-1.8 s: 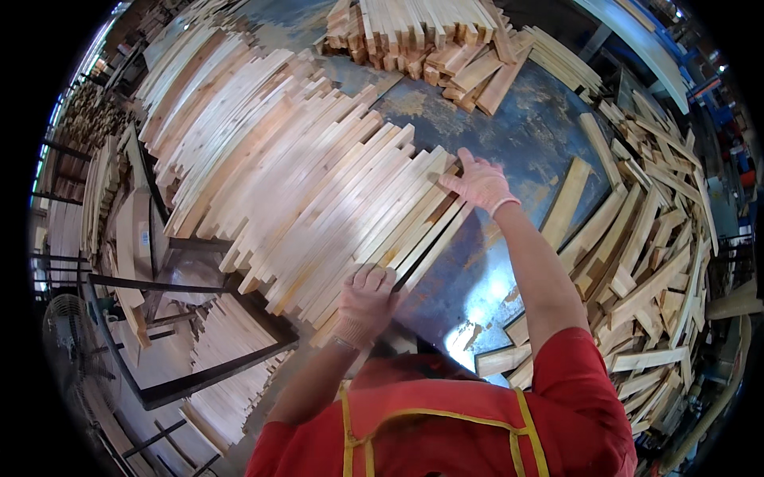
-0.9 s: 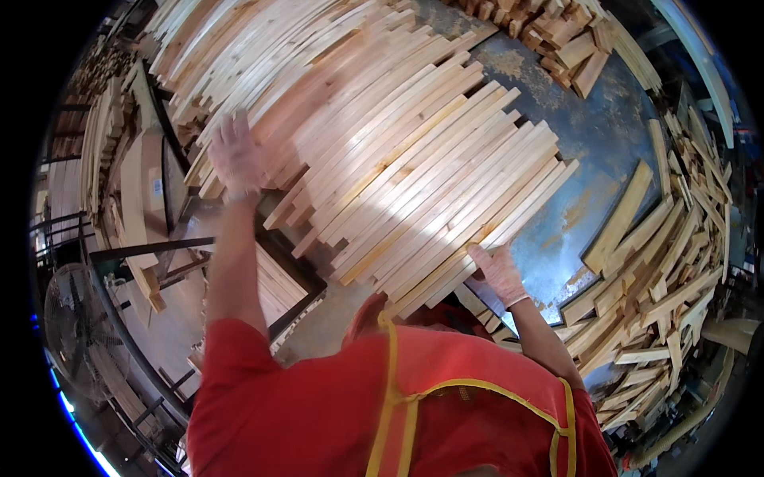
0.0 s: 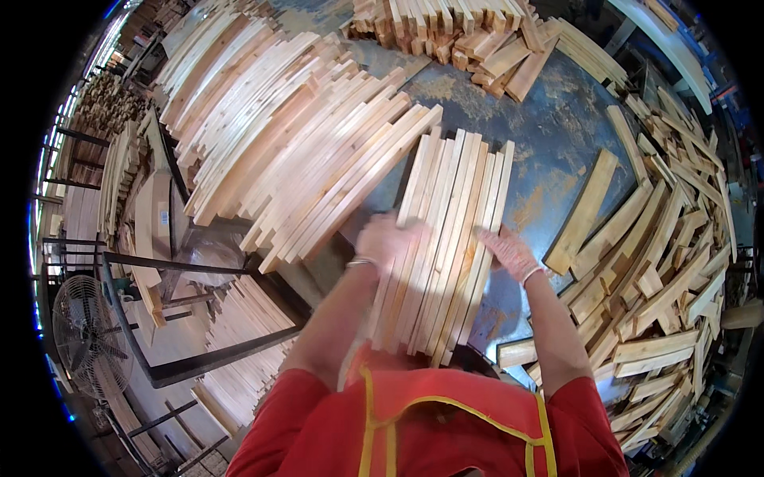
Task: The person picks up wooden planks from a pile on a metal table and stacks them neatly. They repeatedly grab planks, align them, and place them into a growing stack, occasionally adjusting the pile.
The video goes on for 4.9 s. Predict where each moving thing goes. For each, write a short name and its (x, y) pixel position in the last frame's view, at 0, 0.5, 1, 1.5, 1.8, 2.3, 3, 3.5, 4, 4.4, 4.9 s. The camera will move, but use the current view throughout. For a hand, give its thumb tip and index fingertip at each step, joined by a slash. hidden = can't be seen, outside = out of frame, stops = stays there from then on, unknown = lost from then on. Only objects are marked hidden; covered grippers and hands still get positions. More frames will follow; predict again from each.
bundle of pale planks: (444, 238) (585, 112) (418, 221) (401, 211) (423, 217) (440, 201) outside outside stops
pale wooden plank: hidden hidden hidden (650, 349) (650, 349) (650, 349) (650, 349) (650, 349) (600, 306) (549, 282) (348, 155)
tan wooden plank: hidden hidden hidden hidden hidden hidden hidden (670, 265) (670, 265) (670, 265) (636, 268)
left hand: (417, 228)/(390, 217) (484, 174)/(429, 80) (349, 218)/(360, 199) (259, 226)/(276, 228) (328, 263)/(330, 258) (373, 212)/(354, 204) outside (391, 33)/(404, 7) (502, 233)/(534, 214) (477, 276)/(469, 265) (308, 193)/(301, 173)
right hand: (477, 230)/(492, 224) (586, 211)/(607, 176) (446, 278)/(461, 251) (426, 267)/(446, 245) (501, 247)/(504, 240) (492, 244)/(497, 243) (484, 6)/(489, 8) (473, 149)/(486, 151) (576, 324)/(599, 305) (604, 312)/(631, 307) (591, 276)/(589, 263)

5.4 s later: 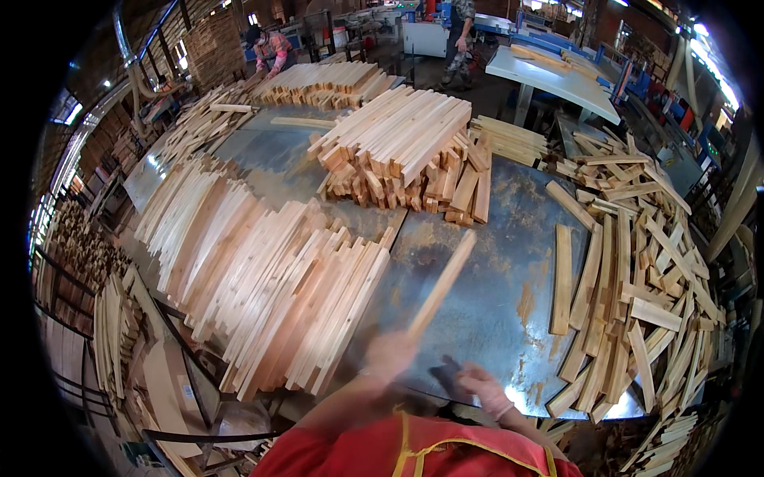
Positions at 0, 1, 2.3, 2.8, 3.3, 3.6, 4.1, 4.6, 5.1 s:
tan wooden plank: (439, 290) (354, 118) hidden hidden hidden hidden hidden hidden hidden
whitish wooden plank: hidden hidden (645, 318) (580, 317) (359, 319) (374, 324) hidden hidden hidden
knotty wooden plank: hidden hidden hidden (564, 331) (554, 317) (498, 350) (512, 331) (375, 313) hidden
pinkish wooden plank: (655, 315) (655, 315) (655, 315) (655, 315) (655, 315) (655, 315) (613, 358) (461, 334) (395, 308)
left hand: (414, 348)/(406, 342) (322, 166)/(320, 165) (502, 327)/(512, 307) (553, 348)/(551, 328) (339, 345)/(330, 317) (427, 354)/(414, 323) (479, 384)/(468, 346) (357, 368)/(353, 357) (393, 356)/(384, 325)
right hand: (463, 381)/(461, 368) (483, 366)/(490, 359) (648, 311)/(643, 311) (556, 328)/(552, 317) (529, 362)/(553, 347) (597, 377)/(618, 361) (609, 381)/(615, 359) (464, 334)/(461, 329) (479, 310)/(474, 298)

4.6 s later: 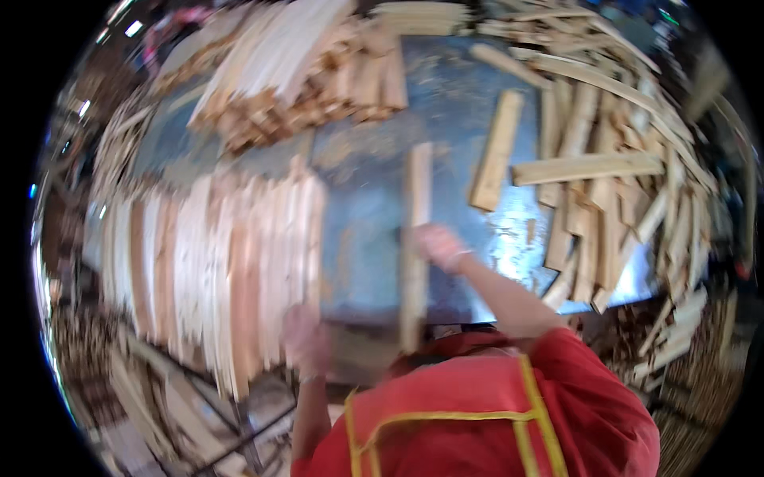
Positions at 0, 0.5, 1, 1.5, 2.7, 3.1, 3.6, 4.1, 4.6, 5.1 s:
pinkish wooden plank: (415, 244) (318, 246) hidden hidden hidden hidden hidden hidden hidden hidden
broad tan plank: (587, 168) (587, 168) (595, 166) (503, 143) (345, 282) (345, 282) (345, 282) hidden hidden hidden
yellowish wooden plank: (495, 149) (495, 149) (495, 149) hidden (480, 201) (487, 187) (430, 228) (344, 254) hidden hidden
tan wooden plank: hidden (571, 132) (571, 132) (571, 132) (580, 125) (517, 205) (450, 230) (389, 269) (354, 248) hidden
long tan plank: hidden hidden hidden hidden (610, 210) (610, 210) (575, 191) (418, 254) (396, 256) (433, 187)
left hand: (319, 321)/(311, 312) (350, 294)/(327, 265) (530, 193)/(522, 158) (495, 214)/(468, 192) (487, 297)/(462, 260) (496, 271)/(495, 254) (451, 292)/(441, 274) (342, 331)/(318, 319) (352, 303)/(325, 279) (446, 267)/(424, 243)
right hand: (420, 244)/(415, 238) (419, 215)/(414, 200) (594, 184)/(607, 171) (590, 176)/(602, 162) (549, 161)/(566, 146) (544, 264)/(542, 237) (570, 246)/(578, 223) (416, 269)/(416, 245) (443, 233)/(444, 218) (575, 206)/(589, 190)

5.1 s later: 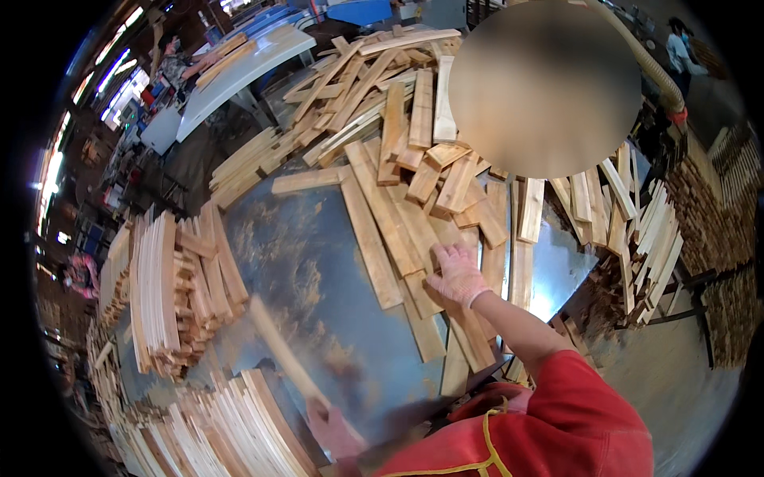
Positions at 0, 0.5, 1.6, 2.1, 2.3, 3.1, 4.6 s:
long tan plank: (290, 358) hidden (284, 432) hidden hidden hidden hidden
reddish knotty plank: (371, 238) (374, 221) (344, 315) (301, 395) (284, 419) hidden hidden
few tan planks: (448, 286) (483, 212) (406, 317) (315, 412) (294, 419) hidden hidden
bunch of tan planks: hidden hidden (419, 251) (419, 251) (419, 251) (400, 258) (326, 398)
left hand: (335, 411)/(313, 399) (383, 162)/(358, 157) (381, 379)/(383, 371) (343, 427)/(305, 420) (326, 452)/(298, 441) (349, 256)/(357, 261) (339, 418)/(315, 401)
right hand: (430, 277)/(439, 247) (480, 174)/(493, 166) (398, 384)/(394, 369) (372, 470)/(362, 453) (396, 379)/(386, 361) (457, 256)/(464, 237) (340, 408)/(348, 374)

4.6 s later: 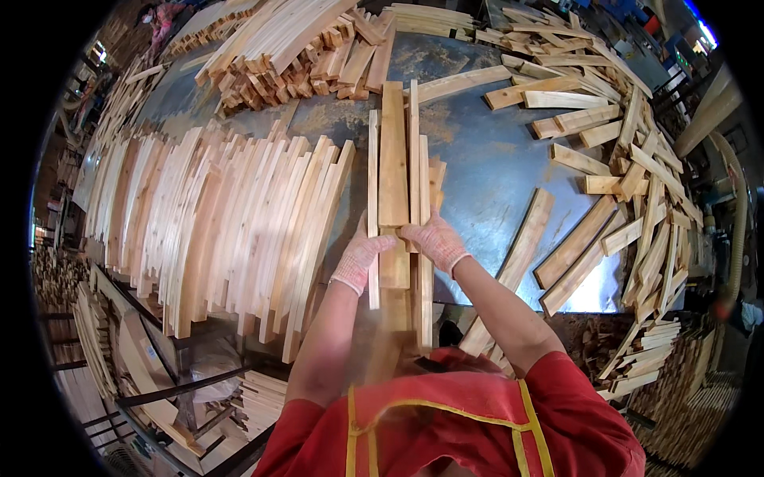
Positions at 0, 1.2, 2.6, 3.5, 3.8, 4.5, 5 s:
bunch of tan planks: (398, 215) (391, 251) (371, 225) (395, 212) (395, 212) hidden hidden
light brown plank: (511, 268) (511, 267) (446, 241) (408, 229) hidden hidden hidden
pair of brown planks: (581, 253) (581, 253) (581, 253) (580, 250) (562, 246) (422, 221) (447, 198)
left hand: (392, 241)/(369, 213) (366, 279)/(354, 246) (384, 294)/(385, 268) (499, 273)/(500, 238) (531, 280)/(513, 251) (446, 301)/(431, 269) (510, 228)/(509, 195)
right hand: (403, 233)/(425, 214) (507, 257)/(530, 242) (430, 264)/(462, 225) (575, 262)/(591, 263) (558, 265)/(557, 263) (399, 265)/(409, 255) (612, 202)/(606, 204)

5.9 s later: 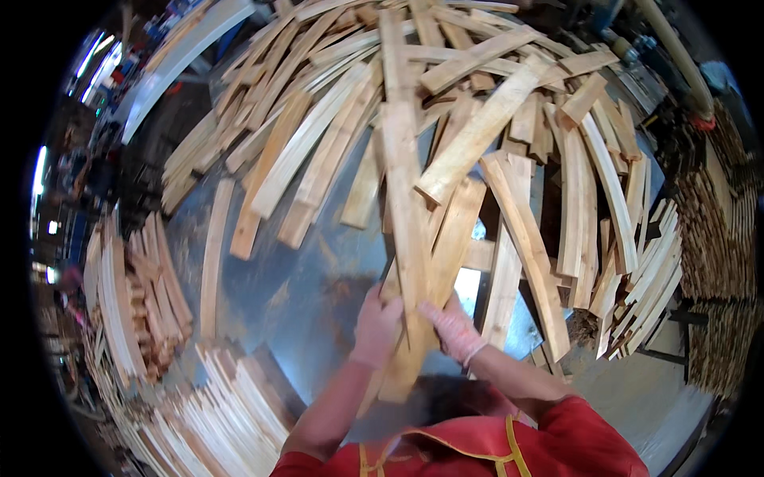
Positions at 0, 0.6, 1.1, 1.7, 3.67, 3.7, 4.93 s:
few pale planks: (406, 233) (287, 388) (289, 419) (284, 424) hidden hidden hidden
broad yellowish plank: (442, 268) (298, 399) (323, 402) (293, 412) hidden hidden hidden
yellowish knotty plank: hidden (436, 377) (436, 377) (454, 311) (316, 416) (315, 416) hidden
tan knotty plank: hidden (410, 342) (410, 342) (410, 342) (313, 313) (308, 310) hidden
bundle of narrow pale planks: hidden hidden hidden hidden (299, 430) (299, 430) (326, 412)
left hand: (399, 298)/(392, 285) (312, 405)/(318, 392) (319, 445)/(294, 436) (331, 426)/(311, 417) (358, 446)/(330, 437) (354, 445)/(327, 436) (359, 474)/(356, 463)
right hand: (420, 303)/(429, 282) (336, 448)/(326, 409) (344, 418)/(329, 389) (446, 333)/(467, 283) (367, 309)/(315, 282) (369, 309)/(318, 282) (327, 362)/(332, 345)

